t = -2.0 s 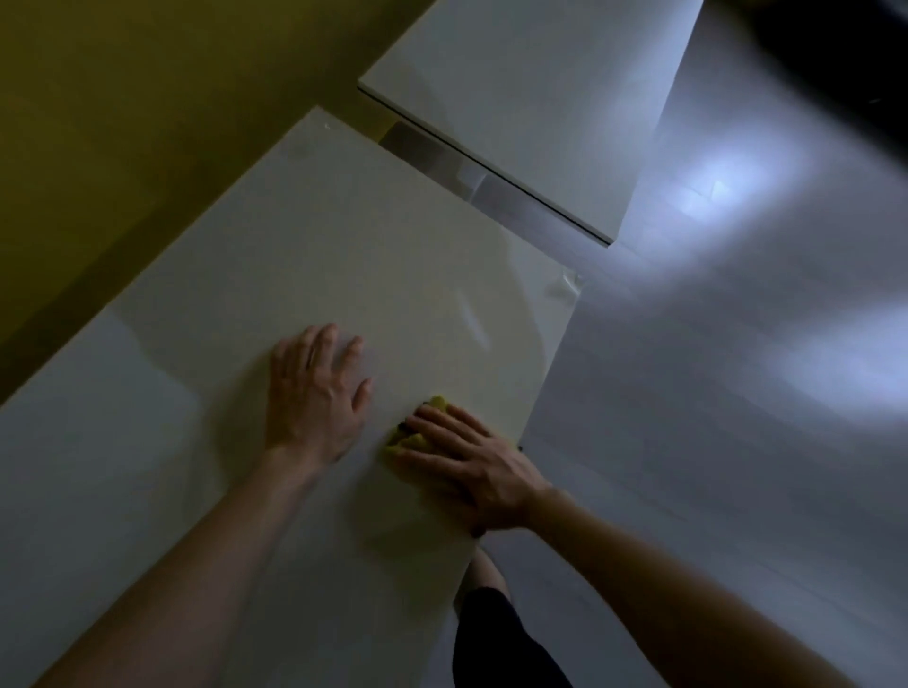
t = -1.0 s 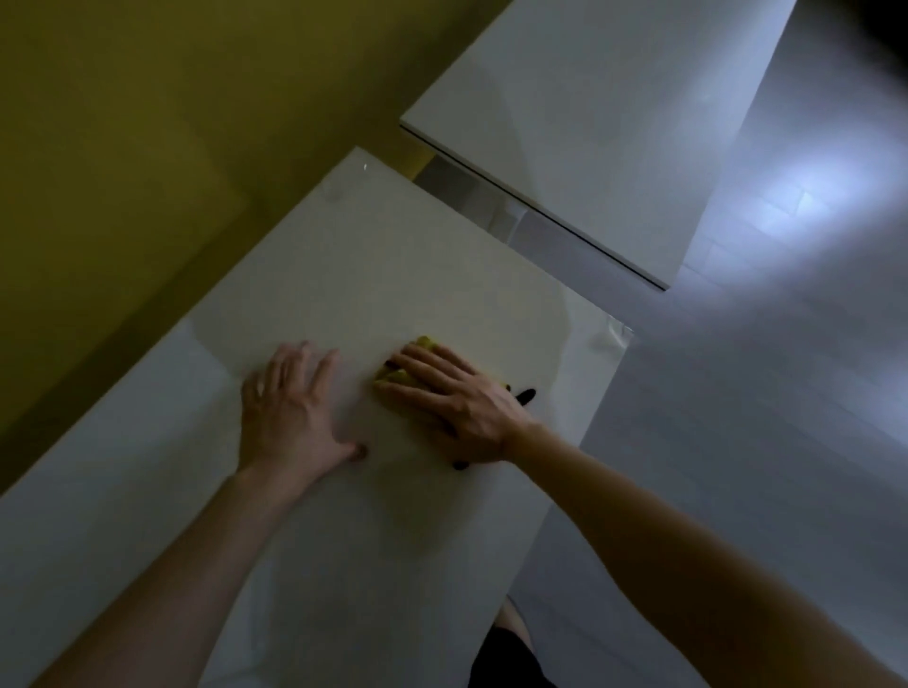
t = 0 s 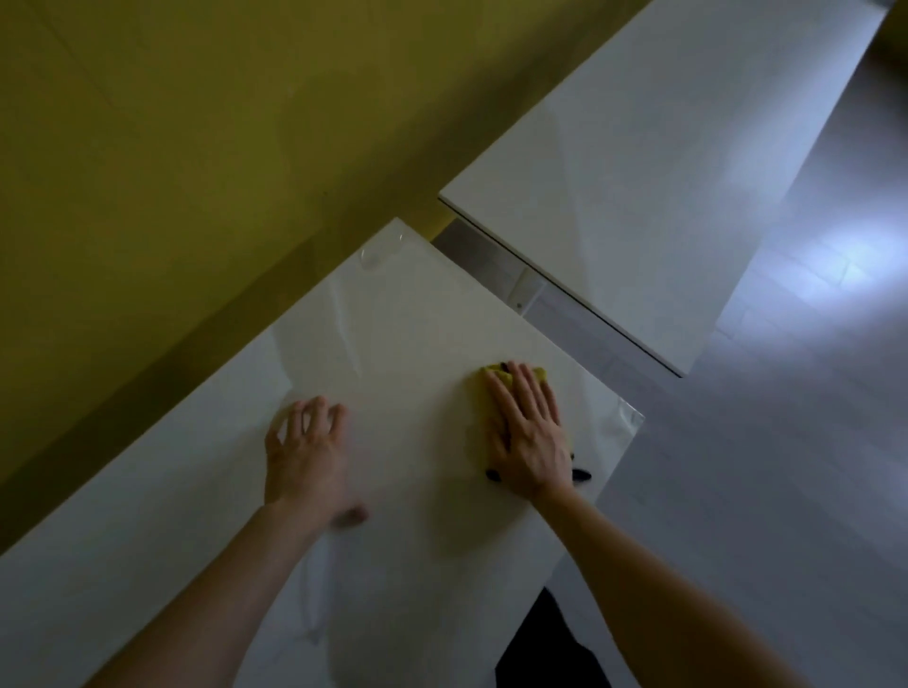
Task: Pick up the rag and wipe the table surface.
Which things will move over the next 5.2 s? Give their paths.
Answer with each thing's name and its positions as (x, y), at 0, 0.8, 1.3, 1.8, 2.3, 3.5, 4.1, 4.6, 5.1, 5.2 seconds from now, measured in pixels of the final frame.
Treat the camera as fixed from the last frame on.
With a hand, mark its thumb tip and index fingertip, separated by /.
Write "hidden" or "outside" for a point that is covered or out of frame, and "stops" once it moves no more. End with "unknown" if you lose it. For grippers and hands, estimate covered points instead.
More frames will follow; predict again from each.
yellow and black rag: (514, 382) (435, 262) (473, 284) (501, 312) (496, 310) (574, 374) (636, 426) (610, 473) (625, 432) (605, 466)
left hand: (380, 510)/(339, 401) (442, 389)/(391, 278) (443, 386)/(394, 274) (441, 384)/(394, 272) (438, 388)/(388, 278) (534, 474)/(491, 357) (538, 494)/(509, 425) (531, 504)/(531, 458) (515, 503)/(526, 466) (516, 505)/(526, 467)
right hand: (491, 416)/(497, 366) (433, 277)/(441, 236) (461, 286)/(476, 271) (500, 325)/(504, 295) (495, 326)/(495, 286) (572, 368)/(560, 346) (633, 428)/(619, 406) (612, 466)/(629, 454) (629, 427)/(646, 421) (595, 467)/(627, 453)

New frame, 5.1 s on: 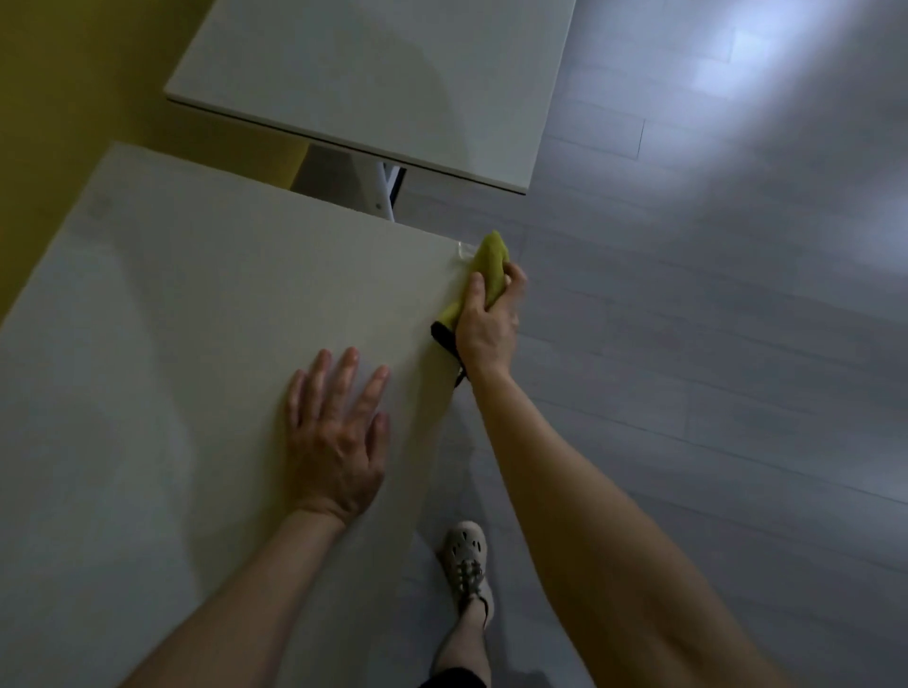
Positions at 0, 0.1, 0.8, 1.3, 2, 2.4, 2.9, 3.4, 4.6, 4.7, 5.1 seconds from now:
yellow and black rag: (480, 284) (462, 326) (446, 411) (434, 442) (444, 409) (381, 641) (372, 651) (398, 547) outside outside outside
left hand: (379, 406)/(377, 362) (380, 407)/(377, 364) (377, 405)/(372, 361) (379, 405)/(374, 361) (375, 406)/(373, 362) (334, 549)/(339, 500) outside/(297, 619) (293, 685)/(298, 621) outside outside outside
right hand: (477, 275)/(500, 262) (450, 331)/(483, 303) (436, 415)/(470, 371) (418, 451)/(458, 399) (431, 419)/(464, 359) (356, 659)/(400, 590) (350, 671)/(391, 602) (390, 573)/(419, 505) outside outside outside

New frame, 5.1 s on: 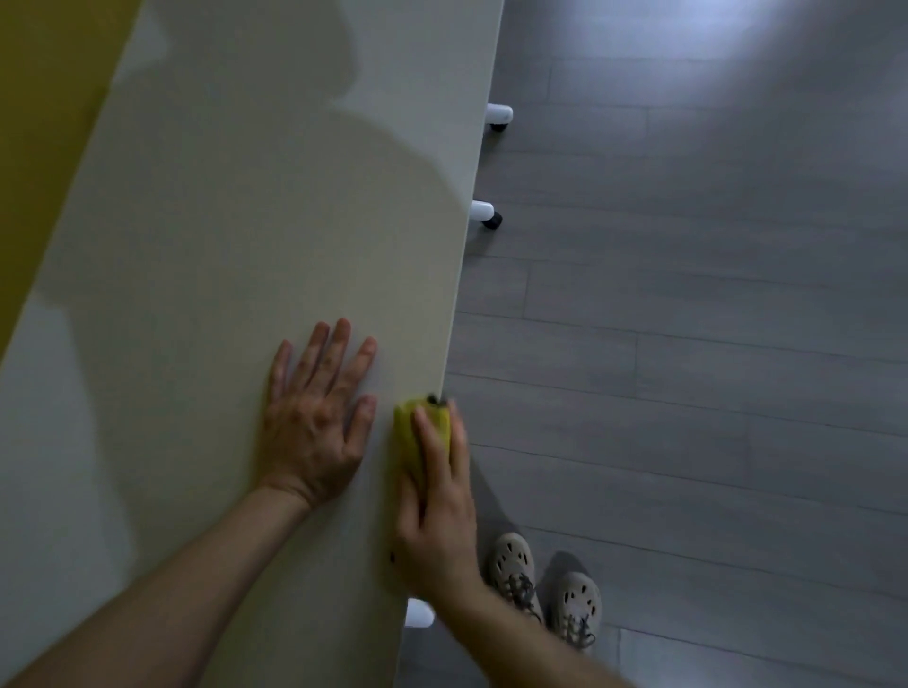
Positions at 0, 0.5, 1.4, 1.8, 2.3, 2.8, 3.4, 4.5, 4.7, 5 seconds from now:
yellow and black rag: (416, 443) (432, 368) (399, 573) (425, 378) (414, 473) outside outside outside outside outside
left hand: (367, 392)/(363, 334) (367, 389)/(364, 333) (369, 382)/(368, 330) (360, 549)/(358, 484) (350, 656)/(350, 592) (343, 665)/(349, 593) (345, 664)/(350, 592) outside outside outside
right hand: (400, 470)/(415, 400) (418, 389)/(436, 325) (382, 590)/(396, 522) (415, 404)/(430, 340) (404, 490)/(425, 429) outside outside/(388, 644) outside outside outside

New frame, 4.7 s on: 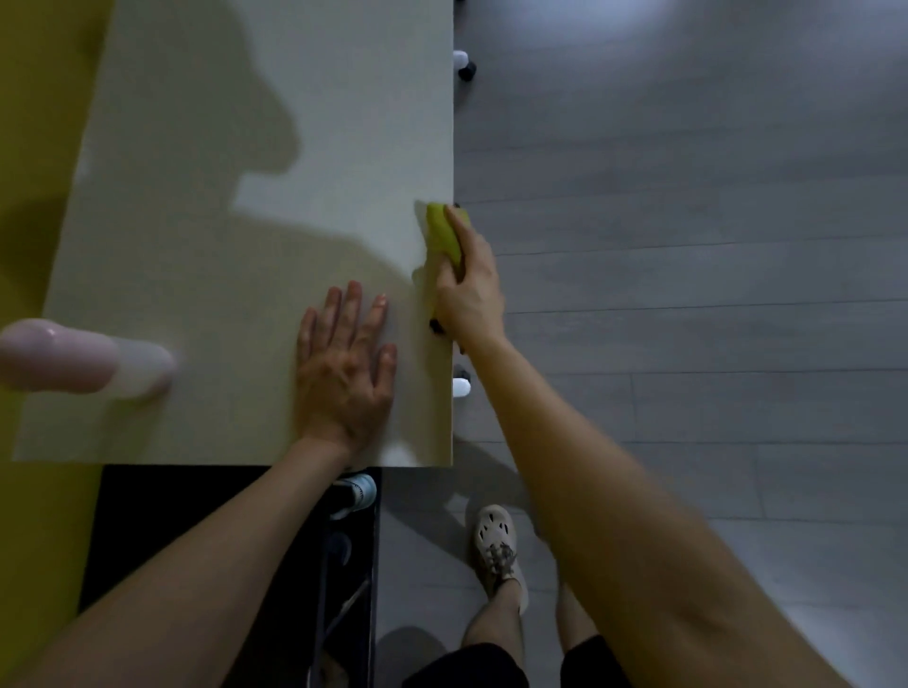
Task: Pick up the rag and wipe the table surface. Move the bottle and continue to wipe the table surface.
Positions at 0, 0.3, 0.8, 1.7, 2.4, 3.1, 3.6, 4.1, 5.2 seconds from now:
yellow and black rag: (444, 245) (470, 475) (514, 470) (241, 421) (157, 468) (196, 263) (212, 276) (195, 422) (106, 425)
pink and white bottle: (82, 360) (82, 360) (82, 360) (82, 360) (77, 371) (155, 121) (155, 97) stops
left hand: (385, 343)/(373, 292) (388, 345)/(379, 294) (445, 493)/(441, 453) (198, 401)/(177, 423) (170, 451)/(155, 501) (200, 270)/(180, 294) (183, 267)/(185, 304) (214, 369)/(221, 421) (80, 422)/(73, 476)
right hand: (443, 258)/(448, 209) (483, 502)/(461, 447) (522, 485)/(519, 423) (251, 352)/(225, 325) (88, 373)/outside (161, 127)/(63, 106) (141, 302)/(141, 315) (163, 337)/(128, 340) (187, 335)/(128, 334)

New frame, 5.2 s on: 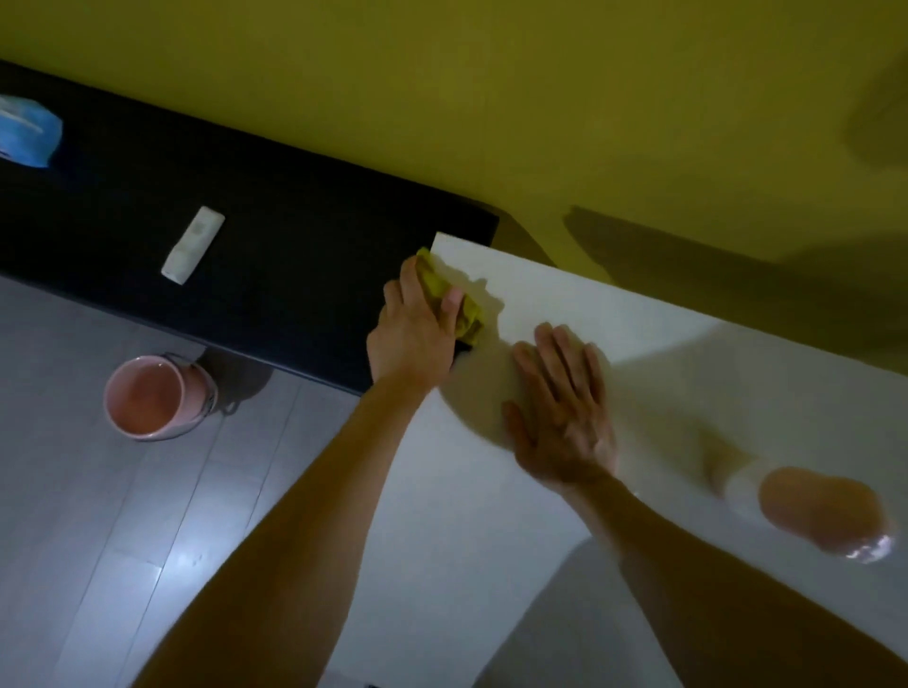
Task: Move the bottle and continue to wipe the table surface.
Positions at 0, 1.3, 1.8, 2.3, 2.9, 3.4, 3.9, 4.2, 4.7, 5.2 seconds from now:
yellow and black rag: (447, 299) (398, 449) (402, 423) (341, 597) (396, 447) (462, 256) (518, 286) (490, 274) (463, 262) (472, 264)
left hand: (452, 288)/(410, 260) (402, 442)/(362, 406) (404, 413)/(364, 383) (349, 576)/(316, 537) (397, 438)/(364, 401) (468, 230)/(429, 203) (518, 287)/(492, 218) (450, 358)/(422, 311) (446, 368)/(438, 317) (449, 368)/(438, 317)
right hand: (513, 396)/(533, 340) (468, 470)/(498, 396) (468, 464)/(496, 396) (472, 470)/(499, 398) (475, 454)/(492, 401) (514, 414)/(527, 370) (550, 393)/(569, 360) (448, 282)/(465, 234) (441, 258)/(478, 231) (451, 231)/(493, 235)

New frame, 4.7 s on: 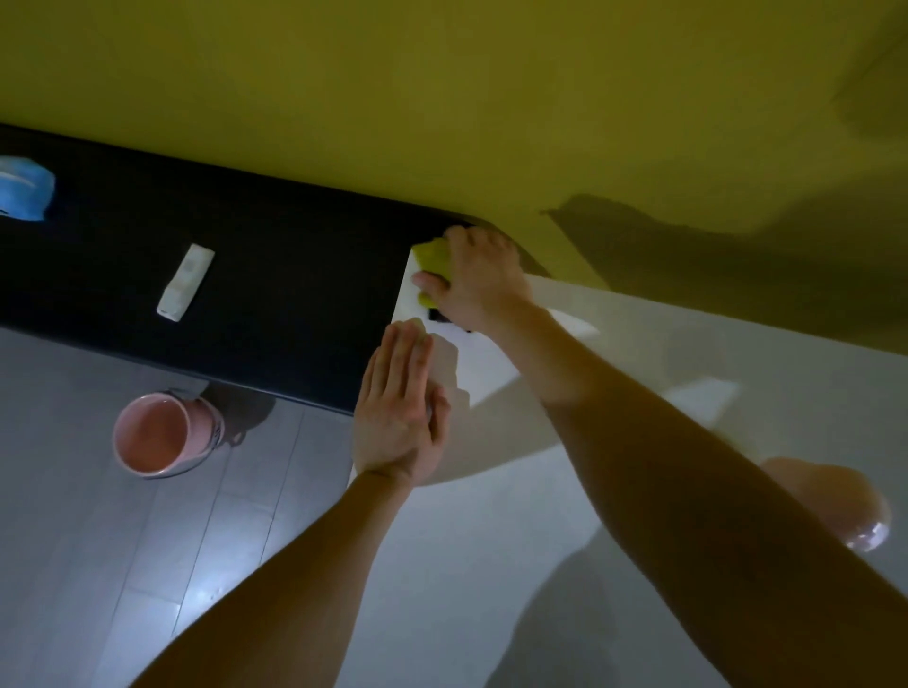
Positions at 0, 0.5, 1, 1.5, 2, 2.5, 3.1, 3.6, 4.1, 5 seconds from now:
yellow and black rag: (440, 275) (449, 277) (489, 281) (610, 319) (658, 327) (598, 315) (616, 322) (595, 316) (721, 345) (819, 360)
left hand: (431, 382)/(419, 332) (434, 382)/(419, 332) (434, 382)/(419, 333) (435, 381)/(425, 334) (559, 468)/(551, 336) (582, 475)/(589, 334) (577, 477)/(594, 333) (580, 476)/(589, 332) (584, 474)/(596, 332) (579, 486)/(553, 409)
right hand: (417, 274)/(453, 244) (424, 247)/(468, 246) (472, 260)/(514, 258) (580, 310)/(603, 275) (648, 333)/(647, 282) (589, 318)/(596, 276) (610, 324)/(610, 277) (590, 325)/(589, 276) (705, 338)/(704, 293) (819, 351)/(824, 313)

